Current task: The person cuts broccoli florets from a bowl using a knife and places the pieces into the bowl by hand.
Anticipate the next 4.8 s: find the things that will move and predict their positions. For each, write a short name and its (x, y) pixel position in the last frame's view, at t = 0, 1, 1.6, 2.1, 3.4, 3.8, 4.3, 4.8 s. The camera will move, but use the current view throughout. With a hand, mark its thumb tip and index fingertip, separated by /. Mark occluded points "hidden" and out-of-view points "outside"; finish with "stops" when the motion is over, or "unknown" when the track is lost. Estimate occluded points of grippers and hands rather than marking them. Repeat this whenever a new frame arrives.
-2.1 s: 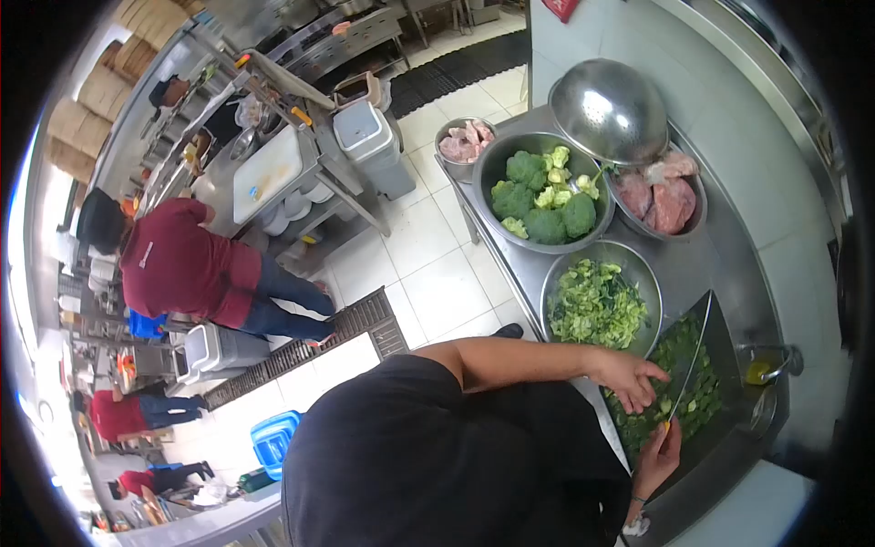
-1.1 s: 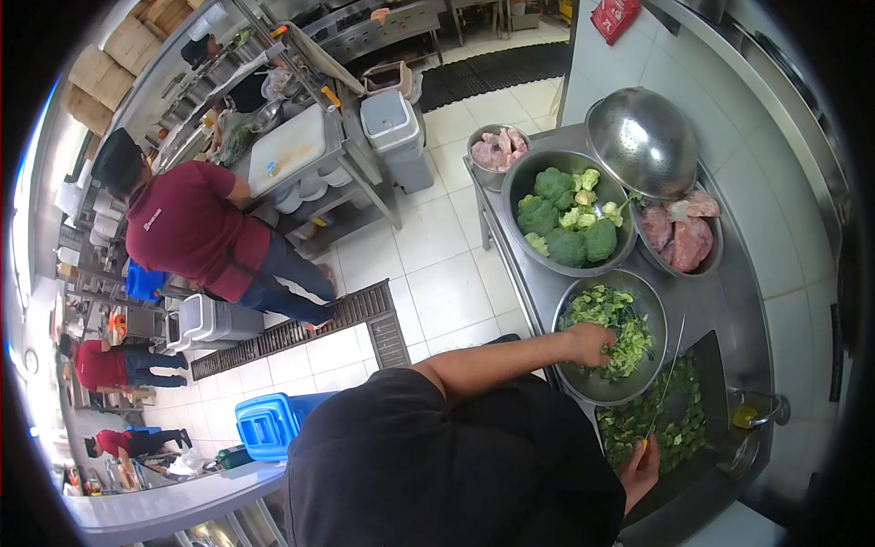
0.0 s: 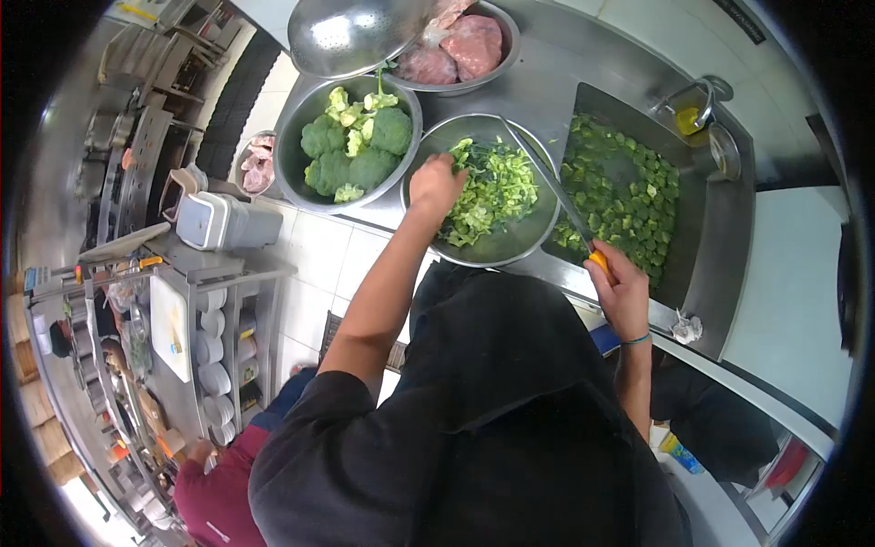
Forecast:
long knife with orange handle: (567, 205) (543, 228) (549, 216) (532, 230) (589, 221) (590, 216) (596, 218) (583, 221)
broccoli floret: hidden (467, 173) (484, 189) (484, 201) hidden hidden hidden hidden
left hand: (462, 173)/(448, 163) (472, 181)/(466, 173) (477, 195)/(478, 186) (477, 193)/(489, 195) (499, 219)/(499, 162) (496, 197)/(496, 166) (461, 183)/(461, 158) (457, 189)/(464, 178)
right hand: (587, 264)/(597, 243) (574, 283)/(580, 261) (570, 268)/(578, 248) (562, 286)/(569, 259) (600, 280)/(609, 263) (602, 283)/(612, 266) (606, 282)/(616, 266) (595, 285)/(606, 267)

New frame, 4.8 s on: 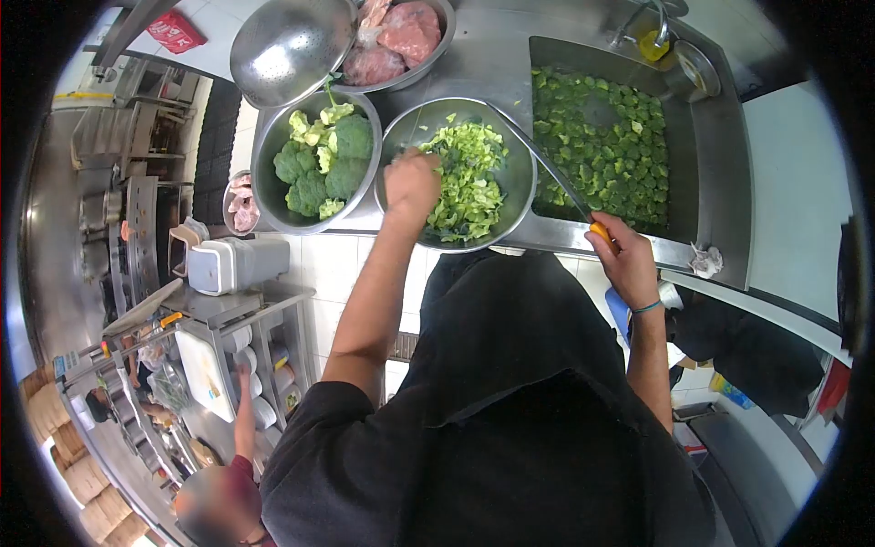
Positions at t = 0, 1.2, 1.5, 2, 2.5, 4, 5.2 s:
long knife with orange handle: (558, 174) (551, 182) (543, 185) (527, 200) (519, 190) (537, 205) (551, 180)
broccoli floret: hidden hidden (439, 157) (441, 152) (450, 159) (449, 164) (454, 175)
left hand: (428, 176)/(433, 163) (447, 160)/(436, 151) (432, 155)/(435, 150) (446, 154)/(437, 149) (459, 161)/(456, 157) (441, 158)/(447, 162) (460, 179)/(452, 164)
right hand: (587, 237)/(595, 215) (579, 243)/(587, 223) (575, 243)/(581, 223) (565, 250)/(569, 228) (551, 237)/(556, 215) (579, 260)/(582, 231) (580, 231)/(587, 210)

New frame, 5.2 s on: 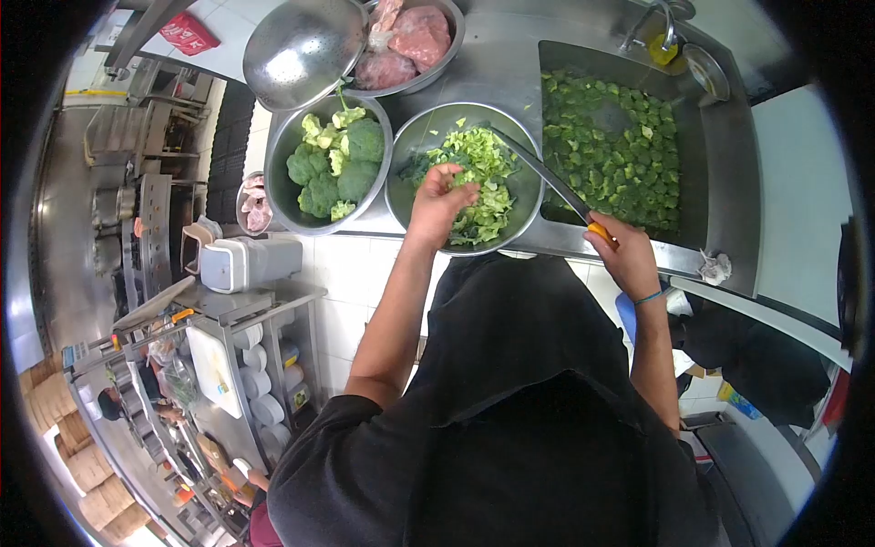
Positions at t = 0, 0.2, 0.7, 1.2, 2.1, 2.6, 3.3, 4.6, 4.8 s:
long knife with orange handle: (558, 185) (569, 185) (602, 177) (604, 181) (604, 177) (585, 174) (551, 210) (613, 171) (599, 182)
broccoli floret: (462, 179) (457, 180) (523, 166) hidden hidden hidden hidden hidden hidden
left hand: (468, 184)/(460, 168) (469, 180)/(464, 165) (515, 168)/(508, 159) (498, 197)/(496, 171) (449, 177)/(452, 156) (477, 185)/(467, 176) (465, 161)/(458, 151) (486, 149)/(484, 126) (442, 169)/(454, 152)
right hand: (586, 236)/(594, 215) (593, 240)/(601, 219) (622, 237)/(631, 218) (621, 239)/(629, 221) (623, 241)/(631, 223) (609, 233)/(617, 217) (588, 264)/(593, 243) (627, 232)/(636, 217) (619, 242)/(627, 224)

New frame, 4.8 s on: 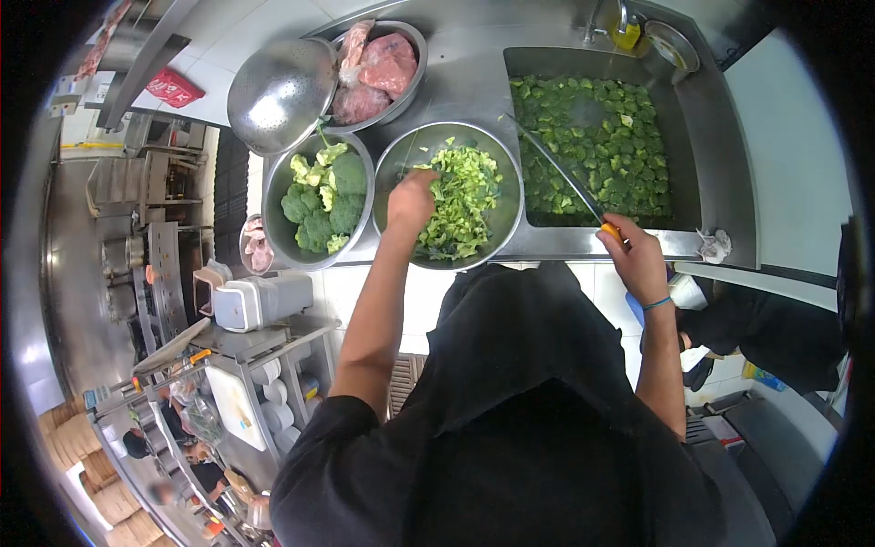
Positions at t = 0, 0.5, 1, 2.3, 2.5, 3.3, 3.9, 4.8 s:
long knife with orange handle: (571, 181) (536, 209) (516, 213) (517, 221) (522, 204) (511, 216) (597, 162) (558, 195)
broccoli floret: hidden (428, 183) (439, 189) (456, 210) (472, 214) (439, 196) (535, 143) hidden
left hand: (423, 192)/(433, 174) (436, 186)/(426, 173) (449, 187)/(450, 186) (450, 210)/(454, 201) (461, 213)/(466, 202) (445, 199)/(434, 190) (486, 170)/(482, 153) (443, 190)/(445, 183)
right hand: (600, 237)/(607, 217) (569, 255)/(574, 235) (556, 255)/(558, 232) (564, 262)/(564, 237) (559, 245)/(563, 223) (554, 260)/(555, 236) (617, 215)/(624, 198) (589, 242)/(594, 223)

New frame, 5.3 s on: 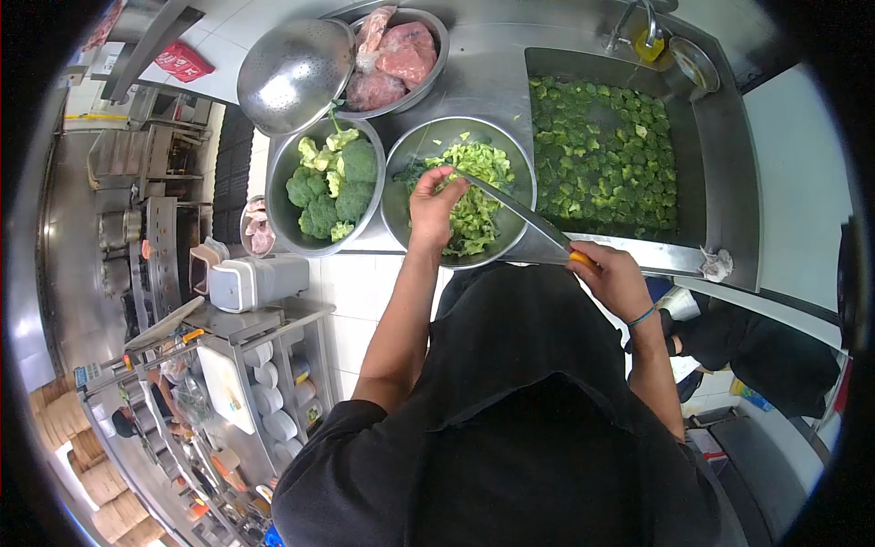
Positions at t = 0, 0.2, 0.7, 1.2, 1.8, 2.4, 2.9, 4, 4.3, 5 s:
long knife with orange handle: (528, 215) (531, 216) (523, 216) (519, 199) (515, 207) (509, 203) (569, 172) (525, 197) (514, 201) (523, 201)
broccoli floret: (450, 179) (452, 173) (450, 180) (464, 185) (467, 190) (476, 195) (501, 176) hidden hidden hidden
left hand: (462, 180)/(451, 170) (461, 182)/(446, 167) (460, 189)/(440, 178) (472, 194)/(456, 181) (461, 185)/(464, 182) (461, 185)/(474, 186) (495, 188)/(493, 175) (445, 190)/(442, 186) (450, 186)/(443, 181) (447, 177)/(446, 167)
right hand: (570, 268)/(574, 244) (573, 270)/(577, 246) (555, 258)/(559, 236) (546, 239)/(551, 222) (548, 252)/(553, 231) (551, 253)/(552, 229) (589, 221)/(595, 203) (565, 253)/(570, 230) (558, 255)/(561, 231) (564, 258)/(568, 234)

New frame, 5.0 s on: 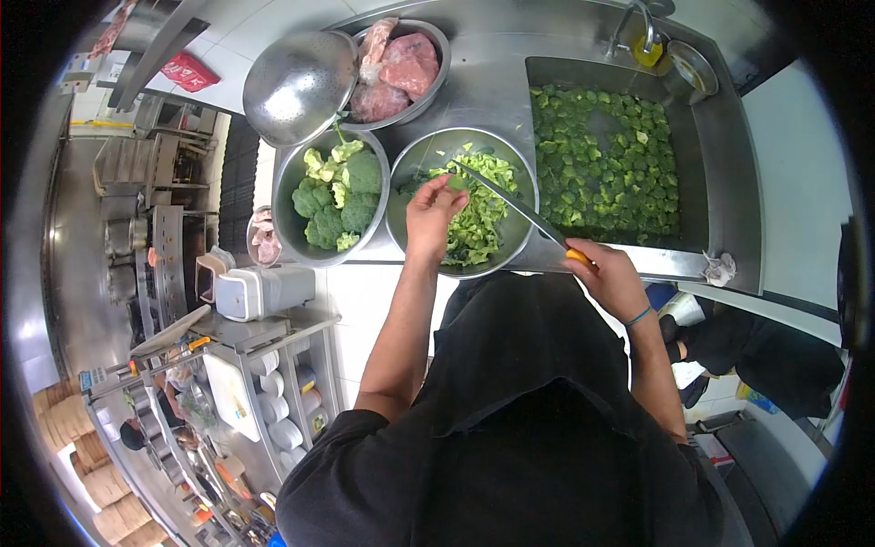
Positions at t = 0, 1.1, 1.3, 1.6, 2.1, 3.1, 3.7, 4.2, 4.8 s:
long knife with orange handle: (525, 211) (525, 224) (525, 223) (543, 223) (522, 216) (557, 198) (566, 184) (568, 184) (612, 163)
broccoli floret: (457, 183) (447, 185) (457, 188) (473, 195) (467, 194) (500, 199) (489, 202) hidden hidden
left hand: (451, 188)/(449, 178) (437, 182)/(438, 181) (450, 186)/(450, 183) (462, 188)/(463, 184) (459, 192)/(463, 187) (490, 201)/(495, 190) (485, 189)/(491, 184) (454, 181)/(479, 196) (552, 199)/(552, 167)
right hand: (566, 266)/(570, 242) (566, 276)/(569, 250) (562, 273)/(563, 249) (562, 256)/(566, 239) (568, 275)/(570, 247) (584, 246)/(589, 225) (593, 239)/(598, 219) (598, 241)/(603, 221) (637, 232)/(641, 212)

